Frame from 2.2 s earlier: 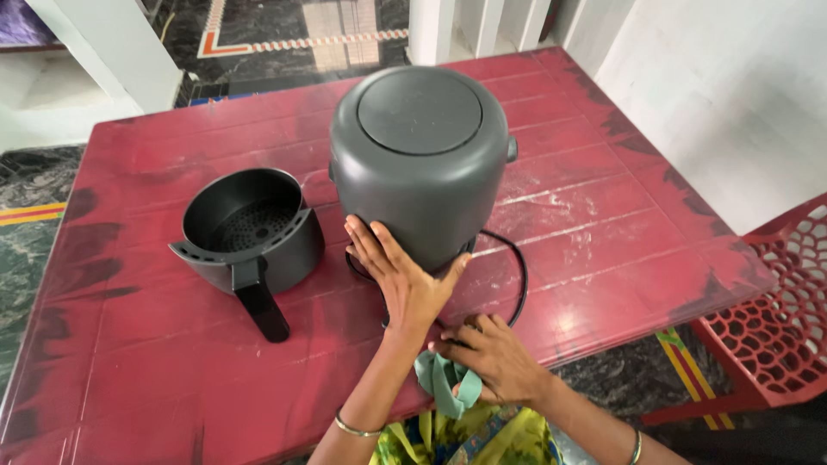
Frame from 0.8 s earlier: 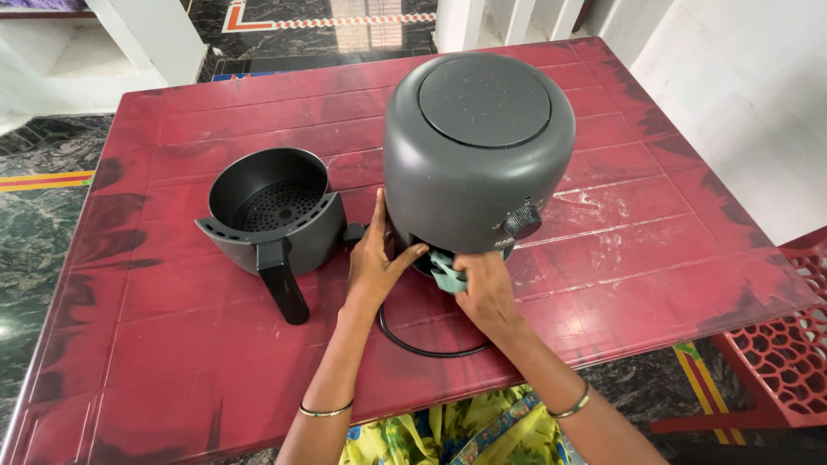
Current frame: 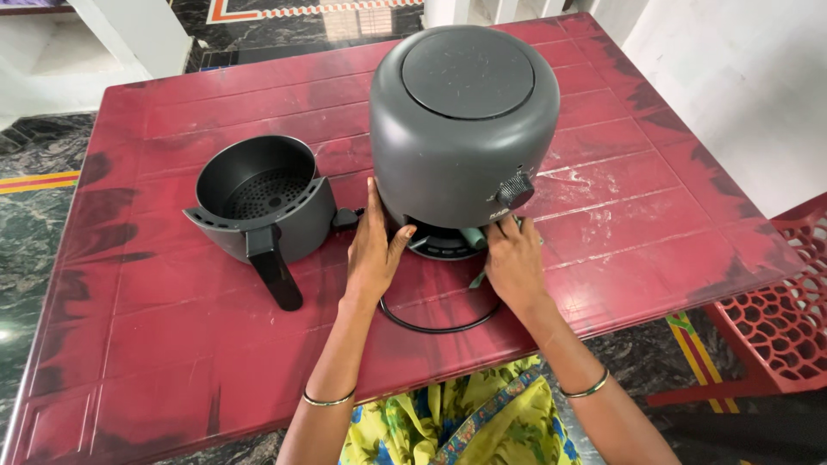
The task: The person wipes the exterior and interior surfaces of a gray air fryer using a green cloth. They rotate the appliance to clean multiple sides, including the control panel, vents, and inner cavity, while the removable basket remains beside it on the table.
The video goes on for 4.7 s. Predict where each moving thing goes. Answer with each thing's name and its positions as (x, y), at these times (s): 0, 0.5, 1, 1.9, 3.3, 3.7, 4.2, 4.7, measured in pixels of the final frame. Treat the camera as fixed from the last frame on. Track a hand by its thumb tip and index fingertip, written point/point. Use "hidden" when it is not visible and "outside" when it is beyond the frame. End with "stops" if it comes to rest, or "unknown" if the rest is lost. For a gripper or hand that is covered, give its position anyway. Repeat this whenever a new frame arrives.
green cloth: (477, 245) (433, 251) (465, 264) (458, 265) (511, 296) (459, 251) (455, 251) (440, 248)
right hand: (500, 248)/(488, 228) (430, 278)/(427, 263) (485, 261)/(460, 239) (463, 280)/(444, 270) (531, 281)/(521, 286) (475, 240)/(481, 198) (432, 301)/(438, 252) (433, 277)/(449, 232)

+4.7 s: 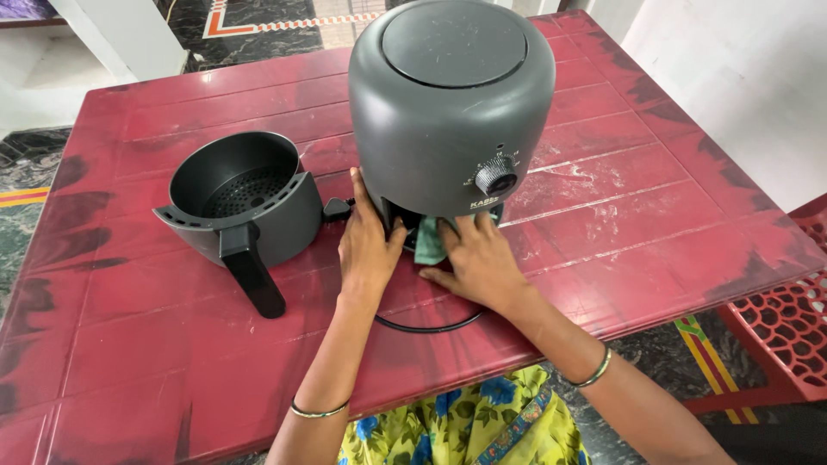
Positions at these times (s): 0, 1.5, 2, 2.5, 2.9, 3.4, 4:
gray air fryer: (450, 123) (506, 149) (478, 143) (474, 148) (477, 153) (459, 175) (431, 210)
green cloth: (434, 240) (484, 278) (483, 270) (467, 276) (511, 270) (539, 271) (543, 265)
left hand: (401, 223)/(346, 172) (425, 235)/(393, 181) (418, 233)/(375, 165) (406, 242)/(374, 177) (439, 242)/(372, 155) (435, 247)/(320, 125) (334, 221)/(297, 182)
right hand: (428, 272)/(444, 223) (507, 287)/(492, 273) (514, 285)/(495, 265) (491, 296)/(481, 272) (546, 284)/(523, 266) (547, 284)/(537, 266) (551, 259)/(546, 262)

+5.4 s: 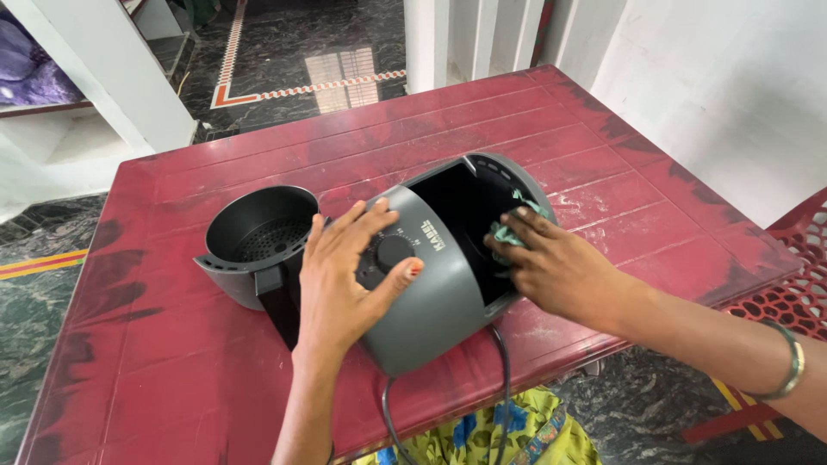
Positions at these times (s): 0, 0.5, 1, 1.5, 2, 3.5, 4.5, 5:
green cloth: (512, 230) (478, 176) (455, 224) (461, 242) hidden (474, 271) (427, 295) (433, 184)
left hand: (422, 267)/(389, 220) (449, 301)/(427, 251) (443, 308)/(428, 258) (426, 301)/(409, 260) (421, 299)/(401, 258) (408, 256)/(379, 224) (376, 238)/(355, 206) (352, 218)/(338, 193)
right hand: (524, 286)/(519, 271) (481, 217)/(474, 200) (455, 271)/(439, 249) (467, 298)/(466, 276) (461, 308)/(444, 297) (503, 268)/(476, 241) (470, 341)/(418, 326) (458, 194)/(421, 174)

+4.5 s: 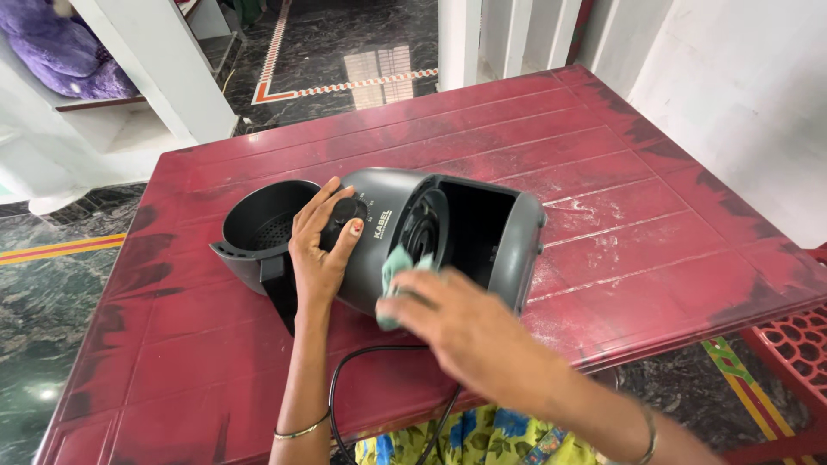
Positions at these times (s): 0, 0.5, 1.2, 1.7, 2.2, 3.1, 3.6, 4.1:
green cloth: (401, 278) (419, 173) (405, 166) (393, 175) (382, 190) (429, 166) (396, 161) (420, 189)
left hand: (364, 222)/(349, 191) (345, 202)/(337, 178) (370, 240)/(333, 169) (368, 240)/(331, 173) (379, 263)/(337, 172) (383, 261)/(338, 172) stops
right hand: (439, 326)/(388, 306) (444, 184)/(406, 162) (414, 146)/(392, 122) (390, 182)/(381, 165) (413, 206)/(368, 201) (438, 164)/(414, 154) (408, 161)/(383, 150) (444, 200)/(411, 185)

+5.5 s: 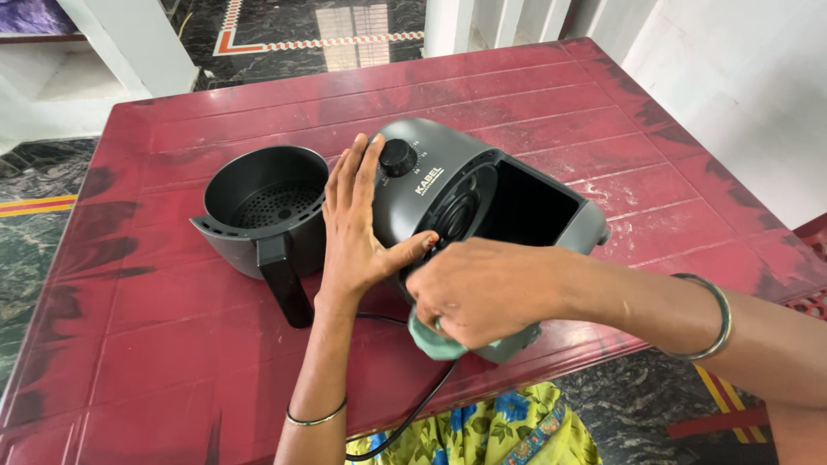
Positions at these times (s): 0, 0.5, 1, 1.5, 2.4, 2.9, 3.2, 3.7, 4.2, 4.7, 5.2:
gray air fryer: (476, 213) (463, 212) (475, 229) (471, 239) (475, 237) (476, 237) (475, 239) (473, 235) (470, 237) (461, 231) (478, 226)
green cloth: (452, 338) (447, 272) (525, 325) (538, 338) (563, 298) (551, 311) (558, 301) (569, 288) (603, 229) (550, 260) (612, 249)
left hand: (439, 238)/(375, 140) (432, 230)/(373, 140) (430, 227)/(374, 138) (427, 228)/(368, 138) (424, 229)/(367, 137) (424, 228)/(366, 137) (421, 229)/(364, 138) (421, 227)/(363, 137) (419, 228)/(364, 139) (417, 226)/(365, 142) (428, 228)/(390, 154)
right hand: (452, 321)/(453, 324) (515, 294)/(467, 283) (505, 360)/(485, 335) (554, 352)/(538, 351) (573, 320)/(568, 290) (566, 330)/(560, 302) (572, 315)/(567, 288) (575, 305)/(569, 283) (624, 255)/(605, 217) (536, 312)/(506, 277) (598, 304)/(565, 272)

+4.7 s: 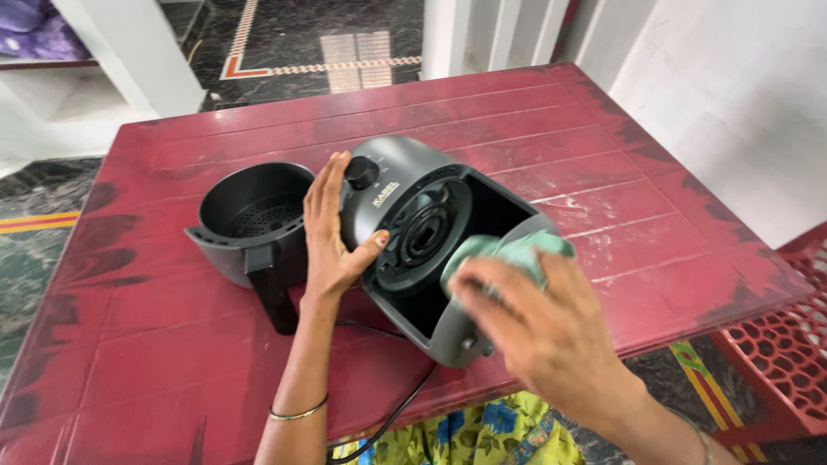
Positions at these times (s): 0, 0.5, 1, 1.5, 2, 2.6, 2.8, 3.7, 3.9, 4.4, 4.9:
gray air fryer: (433, 239) (445, 233) (446, 234) (443, 238) (449, 229) (441, 232) (435, 227) (437, 239) stops
green cloth: (504, 261) (567, 253) (582, 246) (589, 241) (549, 280) (498, 317) (459, 286) (543, 333) (499, 353) (451, 298) (433, 322)
left hand: (391, 235)/(344, 157) (398, 235)/(366, 168) (403, 229)/(376, 187) (393, 238)/(372, 213) (404, 256)/(395, 207) (394, 246)/(385, 205) (386, 242)/(379, 204) (379, 252)/(368, 209) (375, 260)/(368, 212) (380, 250)/(370, 202) (402, 246)/(359, 176)
right hand: (493, 310)/(464, 276) (556, 305)/(526, 275) (576, 287)/(543, 268) (579, 284)/(550, 268) (531, 318)/(508, 283) (500, 326)/(503, 302) (465, 308)/(467, 285) (546, 338)/(568, 337) (508, 367)/(540, 355) (471, 329)/(444, 294) (457, 372)/(433, 342)

